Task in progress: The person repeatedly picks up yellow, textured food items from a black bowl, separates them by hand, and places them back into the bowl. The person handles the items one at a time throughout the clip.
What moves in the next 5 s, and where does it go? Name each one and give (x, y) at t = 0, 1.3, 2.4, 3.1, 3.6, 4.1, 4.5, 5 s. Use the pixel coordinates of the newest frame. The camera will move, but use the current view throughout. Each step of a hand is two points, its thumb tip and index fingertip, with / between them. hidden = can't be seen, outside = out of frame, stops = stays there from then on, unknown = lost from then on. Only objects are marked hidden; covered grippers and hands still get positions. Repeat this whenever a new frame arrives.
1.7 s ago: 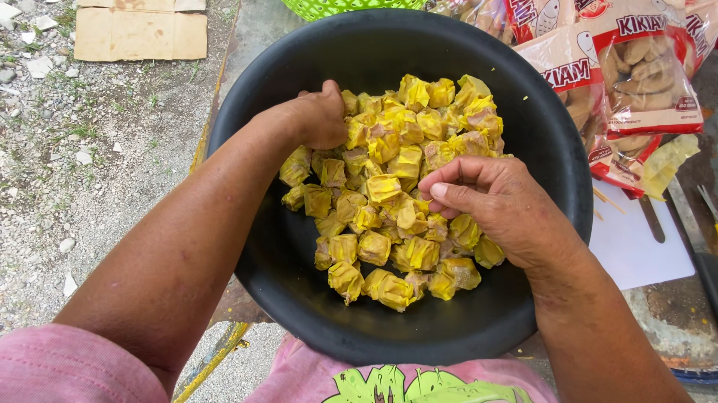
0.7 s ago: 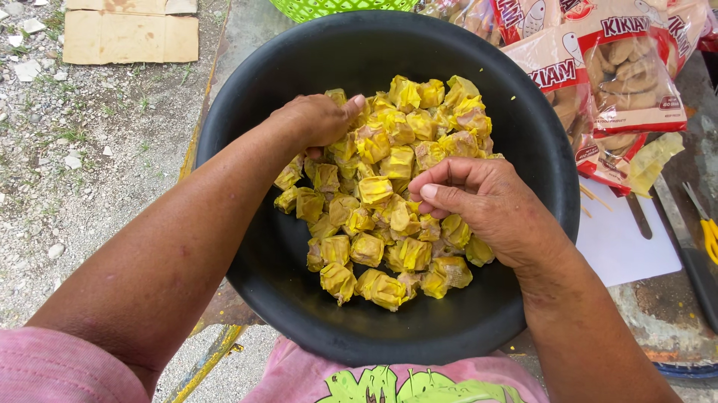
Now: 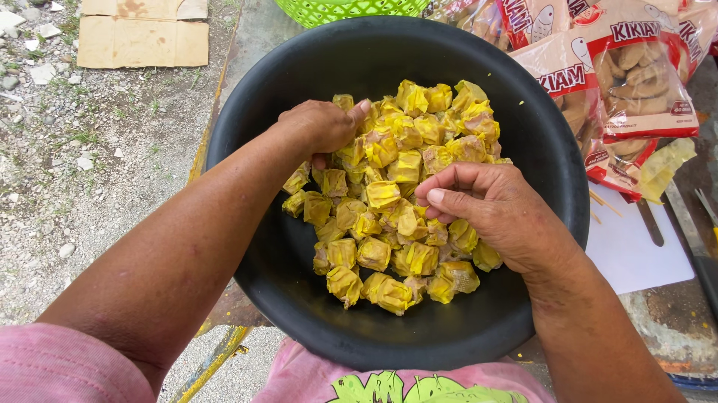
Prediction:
block of yellow dumplings: hidden (409, 185) (396, 185) (405, 179) (409, 175) (403, 171) (360, 155) (399, 162)
left hand: (365, 105)/(337, 145) (392, 216)/(375, 203) (383, 157)/(400, 145) (426, 197)/(423, 147) (420, 214)/(418, 136) (390, 159)/(404, 133) (363, 138)/(389, 119) (370, 130)/(401, 123)
right hand: (432, 198)/(422, 197) (445, 156)/(392, 173) (452, 141)/(412, 134) (475, 128)/(429, 126) (480, 114)/(432, 119) (482, 118)/(437, 111) (536, 107)/(475, 104) (434, 127)/(405, 140)

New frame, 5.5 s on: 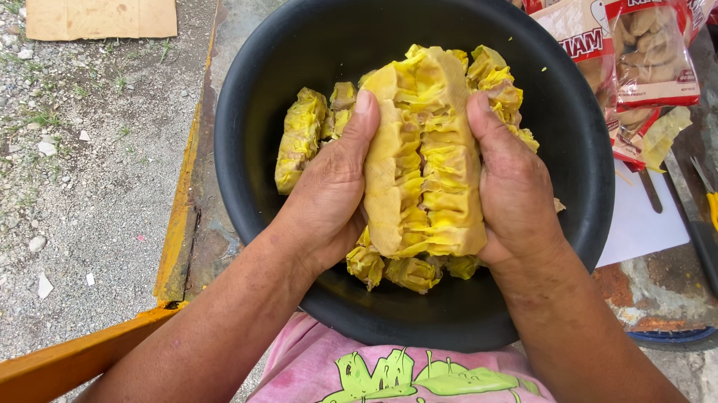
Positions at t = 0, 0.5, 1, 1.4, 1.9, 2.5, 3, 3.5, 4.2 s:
block of yellow dumplings: (424, 154) (487, 132) (472, 203) (487, 208) (485, 207) (478, 202) (466, 177) (447, 165) (441, 160)
left hand: (362, 98)/(427, 110) (358, 119)/(368, 119) (410, 129)/(441, 124) (433, 170)/(422, 110) (435, 172)/(443, 137) (427, 156)/(415, 134) (423, 153)/(431, 153) (383, 139)/(411, 150) (431, 177)/(415, 136)
right hand: (486, 104)/(431, 95) (541, 84)/(479, 81) (470, 171)/(428, 177) (473, 174)/(438, 169) (493, 215)/(454, 169) (463, 195)/(442, 151) (466, 186)/(446, 144) (472, 170)/(447, 138) (475, 167)/(446, 137)

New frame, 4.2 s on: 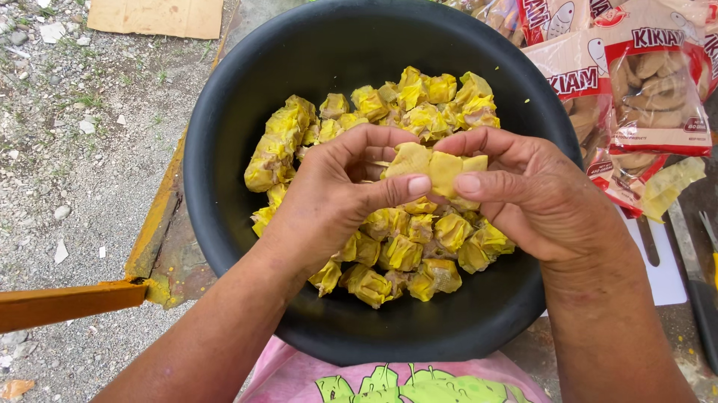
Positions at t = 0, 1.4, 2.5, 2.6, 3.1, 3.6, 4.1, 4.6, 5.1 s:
strip of yellow dumplings: hidden hidden (390, 158) (393, 158) (395, 187) (401, 182) (390, 184) (404, 173) (398, 172)
left hand: (422, 186)/(413, 147) (405, 170)/(415, 153) (352, 168)/(370, 153) (369, 165)/(381, 156) (409, 169)/(414, 174) (429, 187)/(422, 171) (403, 145)/(423, 161) (425, 189)/(416, 160) (410, 171)/(408, 156)
right hand: (468, 181)/(444, 150) (469, 147)/(437, 131) (480, 140)/(453, 121) (478, 134)/(448, 129) (496, 130)/(451, 146) (450, 164)/(422, 150) (499, 126)/(450, 129) (458, 156)/(426, 144) (443, 156)/(420, 143)

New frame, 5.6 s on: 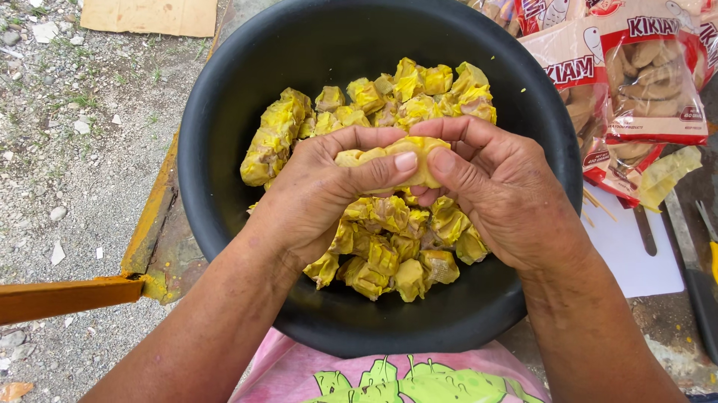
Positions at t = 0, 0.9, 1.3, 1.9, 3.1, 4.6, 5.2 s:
strip of yellow dumplings: (393, 163) (377, 149) (406, 159) (387, 141) (415, 159) hidden hidden
strip of yellow dumplings: (274, 137) (274, 137) (274, 137) (274, 137) (274, 137) (288, 129) (396, 180)
left hand: (407, 162)/(405, 143) (370, 119)/(392, 121) (404, 152)/(422, 143) (364, 116)/(391, 116) (395, 142)/(419, 153) (294, 159)/(268, 106) (367, 145)/(398, 178)
right hand: (435, 156)/(416, 135) (487, 127)/(453, 117) (451, 147)/(419, 141) (514, 106)/(443, 108) (435, 161)/(424, 130) (467, 169)/(457, 165) (469, 132)/(452, 112)

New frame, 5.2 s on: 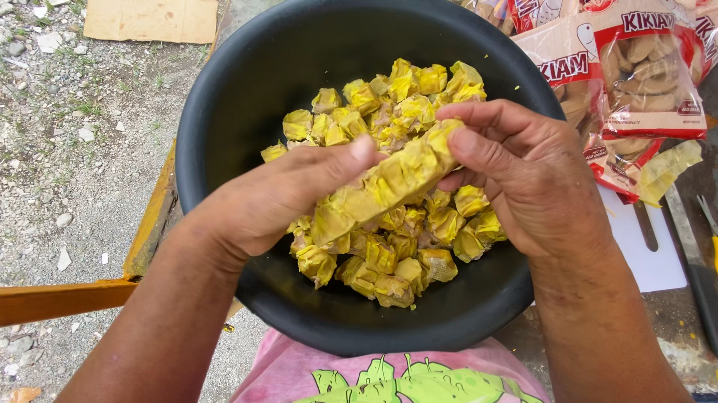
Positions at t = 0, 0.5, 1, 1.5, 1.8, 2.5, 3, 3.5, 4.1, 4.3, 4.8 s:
strip of yellow dumplings: (387, 181) (374, 209) (377, 212) (378, 200) (378, 202) (376, 204) (347, 214) (366, 209) (406, 160) (408, 153) (412, 153)
left hand: (360, 147)/(394, 180) (394, 152)/(416, 201) (397, 149)/(416, 214) (411, 171)/(409, 180) (400, 163)/(411, 185) (399, 167)/(402, 179) (378, 138)/(400, 179) (382, 124)/(415, 166) (403, 144)/(422, 143) (397, 137)/(415, 132) (404, 143)/(425, 138)
right hand: (462, 133)/(445, 113) (516, 112)/(473, 112) (443, 153)/(405, 140) (432, 156)/(411, 136) (444, 150)/(405, 133) (439, 161)/(410, 130) (516, 120)/(447, 139) (446, 143)/(437, 124) (426, 184)/(427, 127) (429, 170)/(440, 126) (475, 154)/(454, 118)

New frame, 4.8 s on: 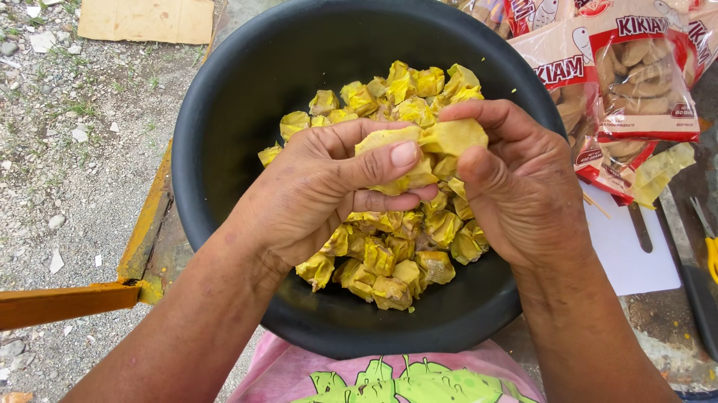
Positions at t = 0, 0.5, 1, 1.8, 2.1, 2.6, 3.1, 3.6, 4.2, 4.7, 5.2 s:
strip of yellow dumplings: (415, 152) (396, 141) (423, 154) (423, 132) hidden hidden hidden hidden hidden hidden hidden
left hand: (405, 142)/(426, 137) (392, 124)/(419, 108) (412, 157)/(421, 138) (381, 142)/(392, 119) (301, 78)/(298, 40) (303, 260)/(306, 176) (369, 116)/(378, 107) (402, 95)/(378, 58) (390, 45)/(366, 74) (386, 63)/(366, 65) (365, 83)/(356, 78)
right hand: (476, 154)/(455, 117) (477, 134)/(488, 74) (448, 171)/(438, 123) (495, 121)/(469, 89) (511, 122)/(517, 87) (436, 212)/(430, 209) (469, 168)/(469, 179) (498, 139)/(496, 165) (407, 223)/(398, 176) (440, 87)/(432, 74) (379, 88)/(393, 75)

